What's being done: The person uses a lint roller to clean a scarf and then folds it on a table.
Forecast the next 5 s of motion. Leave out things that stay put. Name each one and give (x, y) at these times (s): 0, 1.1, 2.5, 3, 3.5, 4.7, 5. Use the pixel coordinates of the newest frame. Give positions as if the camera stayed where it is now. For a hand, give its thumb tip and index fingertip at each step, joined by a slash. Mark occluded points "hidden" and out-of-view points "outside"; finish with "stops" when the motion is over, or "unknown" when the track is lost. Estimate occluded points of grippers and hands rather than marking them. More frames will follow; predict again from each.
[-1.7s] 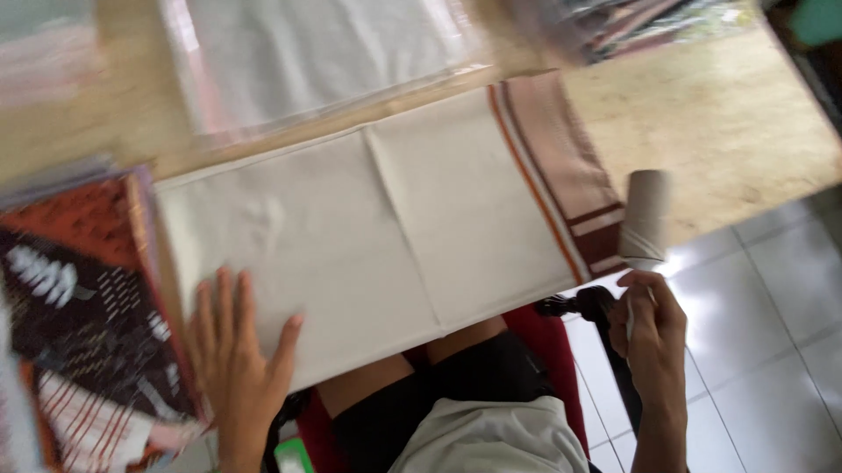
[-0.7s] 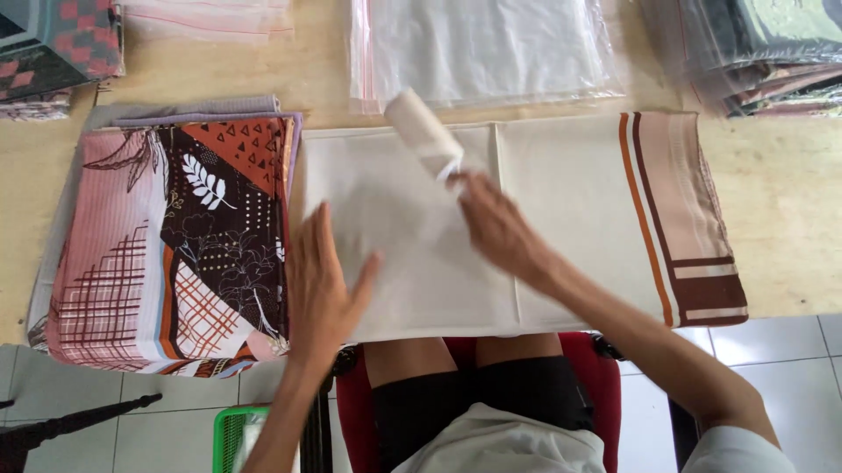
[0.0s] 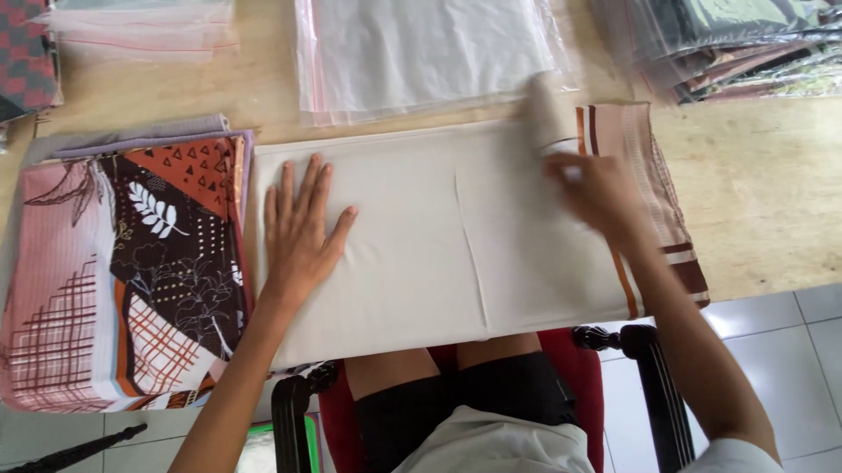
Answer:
white lint roller: (555, 131) (673, 116) outside outside (565, 6) (491, 333) (577, 310)
cream scarf with pink and brown floral border: (474, 234) (474, 234) (459, 175) (460, 165) (445, 145) stops
left hand: (353, 210)/(329, 166) (352, 204)/(328, 166) outside outside (354, 116)/(336, 75) (450, 308)/(428, 237) (445, 301)/(421, 238)
right hand: (559, 173)/(541, 167) (674, 163)/(681, 156) outside outside (539, 16)/outside (513, 379)/(523, 362) (587, 358)/(597, 349)

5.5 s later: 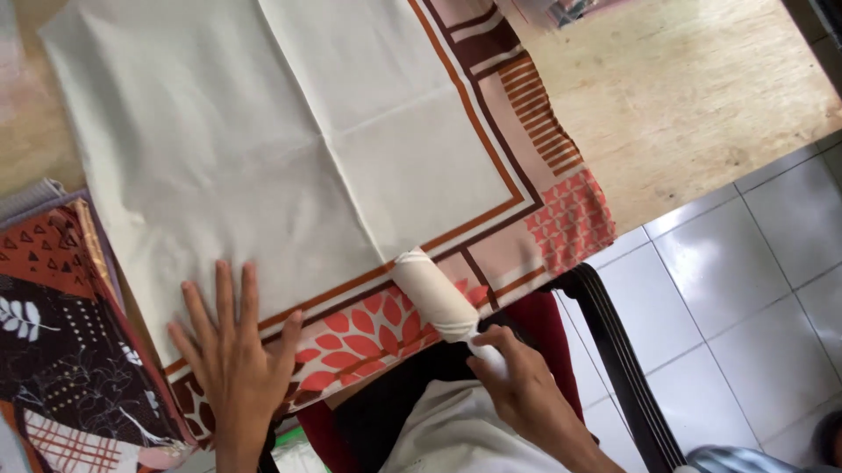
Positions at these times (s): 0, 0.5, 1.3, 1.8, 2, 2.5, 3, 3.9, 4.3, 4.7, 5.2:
white lint roller: (450, 313) (605, 229) (545, 114) (506, 133) (567, 103) (513, 128) (434, 236) (630, 204) (542, 255) (526, 236) (618, 201)
left hand: (305, 320)/(249, 267) (290, 322)/(235, 277) (338, 205)/(305, 136) (339, 204)/(307, 135) (341, 205)/(307, 135) (341, 206)/(307, 136) (338, 202)/(302, 132) (336, 204)/(303, 132) (335, 206)/(302, 135) (334, 206)/(302, 136) (324, 203)/(293, 139)
right hand: (483, 357)/(485, 339) (603, 280)/(616, 270) (545, 156)/(555, 148) (512, 178)/(523, 163) (562, 155)/(568, 147) (527, 173)/(537, 161) (460, 275)/(460, 258) (617, 242)/(628, 259) (548, 298)/(559, 307) (538, 285)/(545, 281) (577, 249)/(627, 234)

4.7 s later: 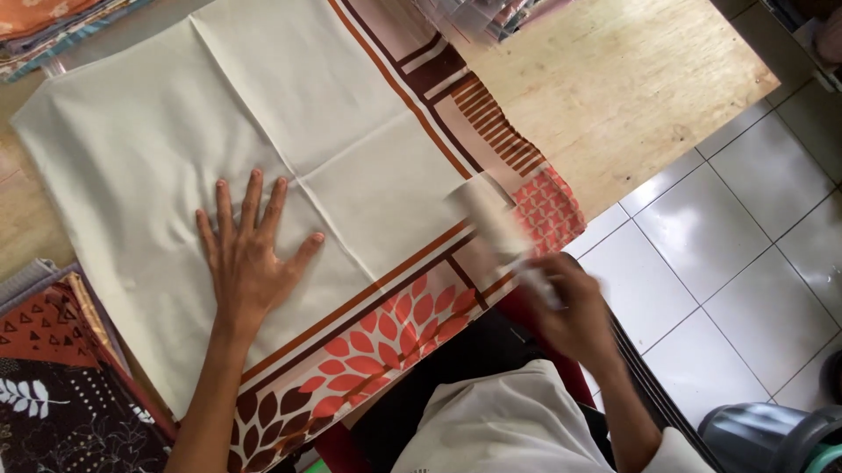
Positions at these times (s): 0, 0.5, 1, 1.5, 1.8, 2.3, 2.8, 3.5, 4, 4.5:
white lint roller: (505, 236) (582, 191) (223, 272) (280, 415) (231, 302) (285, 241) (370, 397) (383, 376) (380, 399) (339, 187)
left hand: (322, 238)/(281, 177) (311, 237)/(273, 181) (130, 258)/(146, 225) (138, 259)/(139, 223) (129, 254)/(135, 217) (165, 221)/(149, 200) (218, 217)/(209, 184) (245, 221)/(236, 182) (249, 221)/(237, 183) (245, 171)/(254, 137)
right hand: (524, 280)/(529, 275) (554, 241)/(596, 220) (265, 274)/(262, 251) (311, 366)/(330, 373) (278, 304)/(266, 289) (332, 254)/(304, 216) (392, 357)/(350, 346) (409, 338)/(405, 338) (406, 369)/(379, 359) (370, 192)/(361, 175)

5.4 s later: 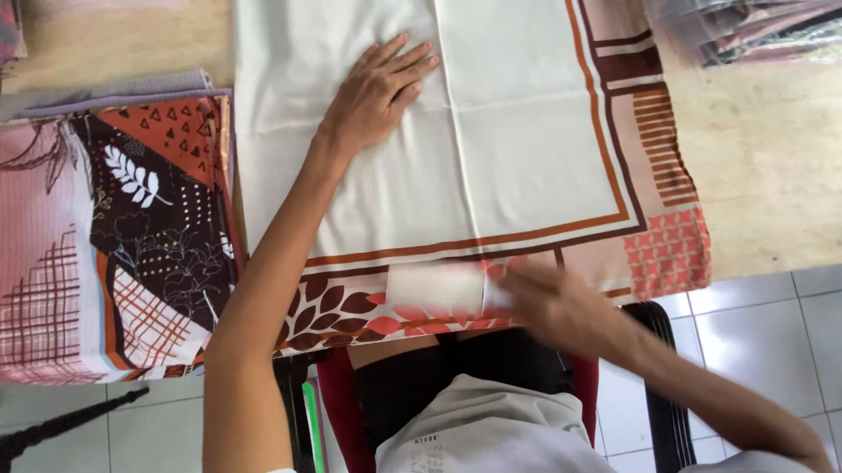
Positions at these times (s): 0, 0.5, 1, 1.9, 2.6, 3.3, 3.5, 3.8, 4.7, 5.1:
white lint roller: (460, 289) (470, 166) (500, 291) (699, 281) (732, 287) (581, 158) (691, 146) (495, 171) (590, 155) (480, 191)
left hand: (417, 84)/(438, 58) (439, 230)/(436, 176) (422, 264)/(403, 196) (418, 263)/(396, 199) (416, 265)/(395, 199) (444, 167)/(430, 94) (444, 167)/(430, 95) (445, 169)/(430, 94) (428, 173)/(419, 100) (429, 174)/(418, 98)
right hand: (496, 312)/(489, 293) (491, 233)/(497, 212) (519, 353)/(501, 348) (679, 351)/(663, 331) (702, 358)/(684, 333) (584, 217)/(588, 196) (661, 199)/(673, 186) (522, 216)/(514, 211) (583, 199)/(589, 191) (493, 236)/(481, 233)

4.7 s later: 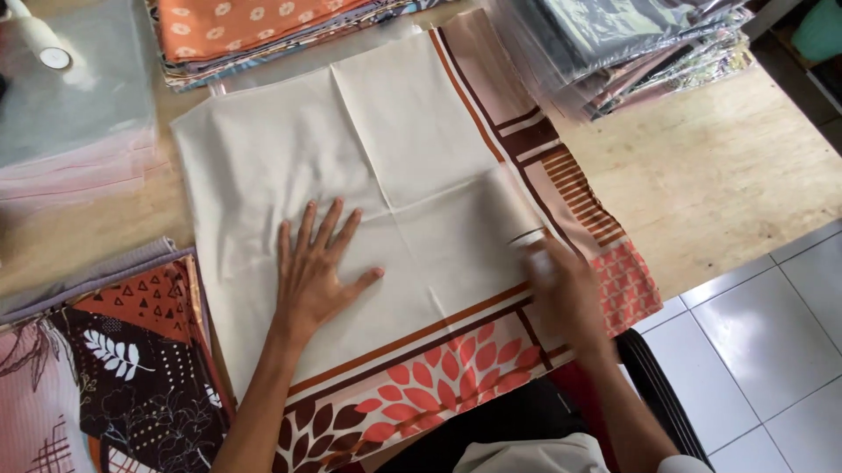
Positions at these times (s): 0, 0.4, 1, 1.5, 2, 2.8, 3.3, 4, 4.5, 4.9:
white lint roller: (518, 221) (435, 276) (503, 226) (572, 193) (531, 210) (587, 186) (585, 195) (610, 211) (581, 231) (446, 358)
right hand: (525, 260)/(528, 251) (457, 314)/(447, 313) (507, 272)/(503, 267) (571, 236)/(558, 225) (541, 256)/(530, 244) (584, 231)/(574, 217) (588, 240)/(581, 227) (598, 260)/(591, 248) (585, 283)/(576, 263) (484, 379)/(468, 381)

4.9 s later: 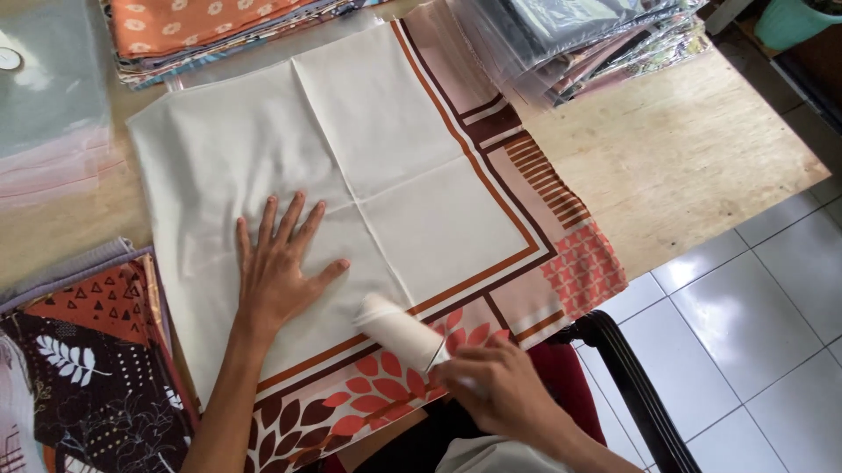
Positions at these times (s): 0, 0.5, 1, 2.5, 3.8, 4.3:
white lint roller: (417, 346) (533, 263) (593, 254) (494, 335) (532, 317) (462, 247)
left hand: (347, 263)/(321, 202) (353, 263)/(327, 202) (375, 291)/(369, 227) (375, 292)/(368, 227) (374, 290)/(367, 225) (364, 273)/(339, 216)
right hand: (456, 365)/(440, 368) (540, 316)/(526, 308) (590, 308)/(580, 294) (524, 380)/(512, 376) (558, 361)/(542, 354) (489, 302)/(465, 283)

